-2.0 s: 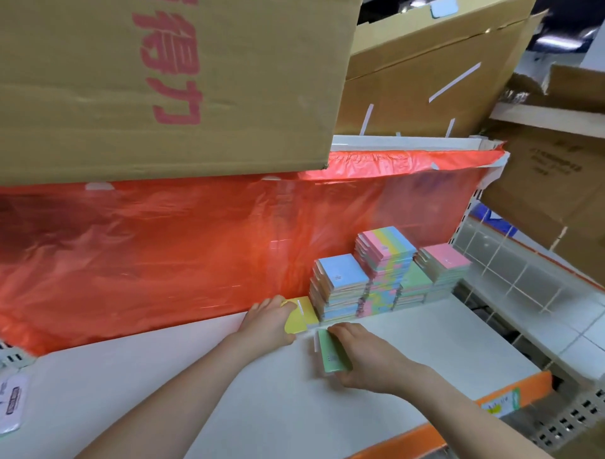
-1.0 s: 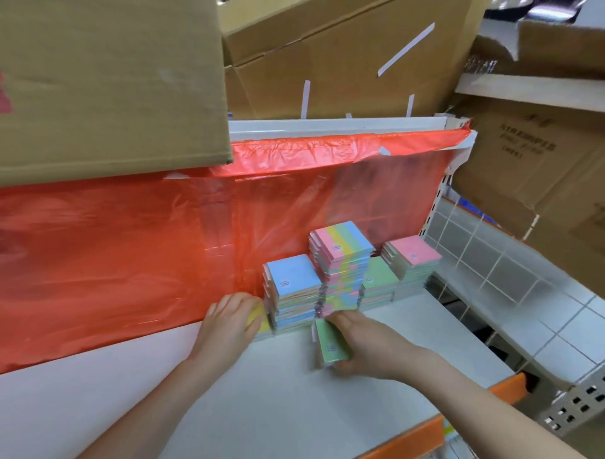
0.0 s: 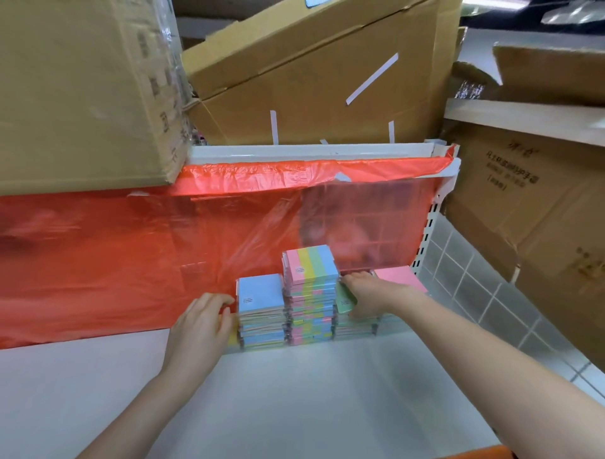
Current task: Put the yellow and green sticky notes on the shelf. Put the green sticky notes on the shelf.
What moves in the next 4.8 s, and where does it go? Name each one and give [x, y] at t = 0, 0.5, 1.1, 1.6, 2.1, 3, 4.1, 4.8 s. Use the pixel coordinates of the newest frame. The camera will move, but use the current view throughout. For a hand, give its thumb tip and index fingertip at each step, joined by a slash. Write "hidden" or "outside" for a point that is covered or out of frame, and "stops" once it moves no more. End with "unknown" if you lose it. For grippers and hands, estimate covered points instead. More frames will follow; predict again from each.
green sticky note pack: [345, 297] [346, 295] [357, 298] stops
green sticky note pack: hidden hidden outside outside outside outside outside [37, 454]
left hand: [223, 314]/[231, 306] [212, 335]/[220, 328] [75, 415]/[92, 400] outside outside outside outside/[3, 413] outside
right hand: [349, 314]/[344, 287] [350, 298]/[344, 277] [221, 375]/[221, 377] outside outside outside outside/[3, 423] outside/[50, 404]

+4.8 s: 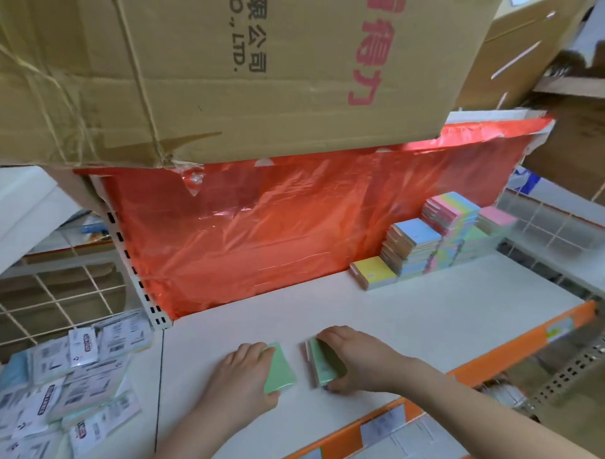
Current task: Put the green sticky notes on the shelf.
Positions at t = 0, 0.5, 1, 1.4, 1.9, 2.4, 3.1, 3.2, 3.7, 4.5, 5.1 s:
green sticky note pack: [324, 361] [408, 334] [505, 315] [524, 287] [510, 248] [473, 227] [468, 229] [470, 226] hidden hidden hidden
green sticky note pack: [278, 371] [383, 333] [492, 315] [511, 288] [513, 261] [498, 254] [505, 249] [507, 246] [520, 209] stops
left hand: [278, 429]/[268, 392] [394, 349]/[375, 302] [512, 330]/[465, 293] [515, 301]/[496, 263] [523, 274]/[494, 244] [510, 270]/[478, 262] [518, 261]/[478, 238] [514, 259]/[485, 238] [513, 222]/[500, 201] [492, 227]/[485, 215] [506, 254]/[496, 254]
right hand: [323, 381]/[314, 328] [409, 354]/[400, 301] [510, 331]/[494, 287] [528, 302]/[515, 261] [513, 261]/[504, 227] [482, 237]/[473, 218] [473, 240]/[454, 219] [476, 228]/[459, 208] [526, 225]/[521, 221] [528, 238]/[514, 237] [536, 238]/[522, 238]

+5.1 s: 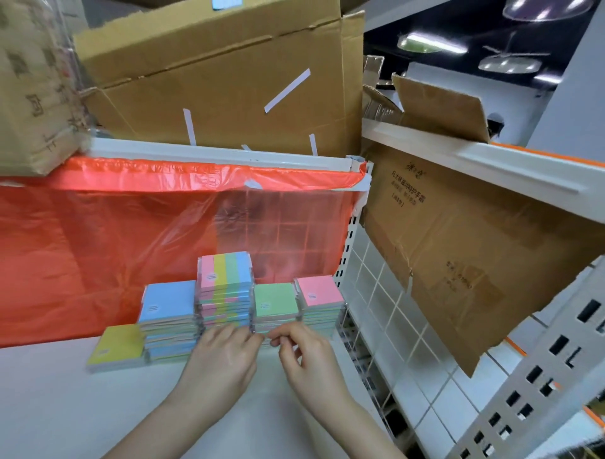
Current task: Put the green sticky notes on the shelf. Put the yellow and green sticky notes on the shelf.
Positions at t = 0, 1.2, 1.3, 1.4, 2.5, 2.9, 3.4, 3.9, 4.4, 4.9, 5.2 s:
left hand: [249, 356]/[251, 352] outside outside outside outside outside outside outside outside outside outside
right hand: [282, 340]/[266, 336] outside outside outside outside outside outside outside outside outside outside

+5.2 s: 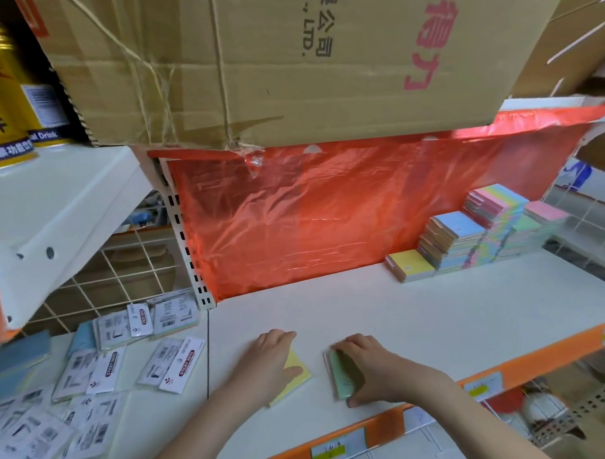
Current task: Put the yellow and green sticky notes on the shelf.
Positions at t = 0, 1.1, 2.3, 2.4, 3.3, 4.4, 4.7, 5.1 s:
yellow sticky note pack: [291, 375] [451, 293] [510, 203] [512, 194] [468, 206] [416, 261] [410, 261] [411, 260]
green sticky note pack: [343, 373] [508, 289] [539, 212] [533, 208] [518, 218] [530, 215] stops
left hand: [300, 361]/[296, 324] [461, 311]/[451, 270] [519, 218]/[512, 180] [523, 209]/[514, 172] [481, 219]/[464, 186] [425, 268]/[417, 244] [422, 274]/[397, 245] [410, 274]/[403, 266]
right hand: [344, 399]/[331, 339] [491, 310]/[484, 261] [540, 229]/[528, 195] [534, 224]/[520, 192] [518, 230]/[498, 207] [471, 286]/[462, 289] [457, 288]/[449, 292] [454, 290]/[443, 292]

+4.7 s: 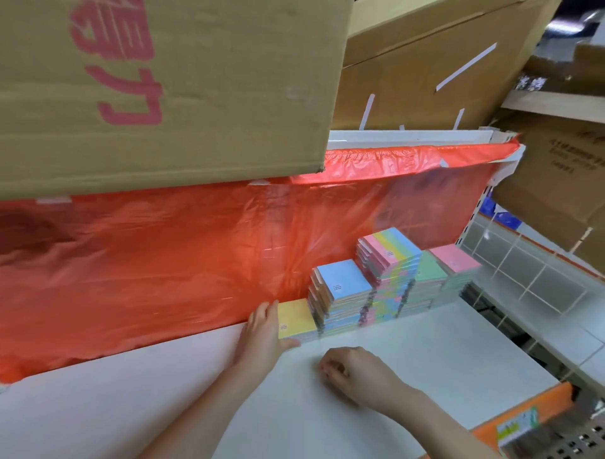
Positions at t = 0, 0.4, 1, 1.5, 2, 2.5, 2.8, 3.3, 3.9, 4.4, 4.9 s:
left hand: [300, 339]/[278, 298] [285, 338]/[278, 328] [199, 379]/[201, 365] outside outside outside outside outside outside/[49, 422] outside outside/[28, 431]
right hand: [327, 366]/[321, 368] [320, 371]/[311, 370] [267, 374]/[259, 380] [117, 434]/[101, 429] outside outside outside outside [125, 440]/[155, 406] outside/[136, 442] outside/[125, 419]

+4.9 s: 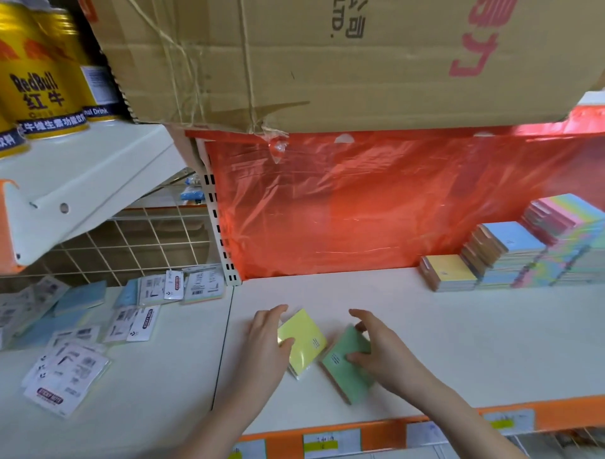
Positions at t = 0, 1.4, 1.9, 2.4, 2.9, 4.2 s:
yellow sticky note pack: [302, 341] [330, 363] [338, 359] [379, 337] [463, 293] [467, 261]
green sticky note pack: [349, 363] [377, 351] [381, 353] [437, 335] [509, 312] [537, 305]
left hand: [288, 336]/[286, 303] [325, 367]/[323, 338] [341, 367]/[323, 336] [385, 356]/[386, 307] [473, 316]/[461, 265] [477, 266]/[459, 246]
right hand: [348, 352]/[348, 308] [376, 368]/[373, 327] [381, 373]/[385, 327] [437, 357]/[443, 307] [521, 333]/[519, 286] [552, 317]/[544, 274]

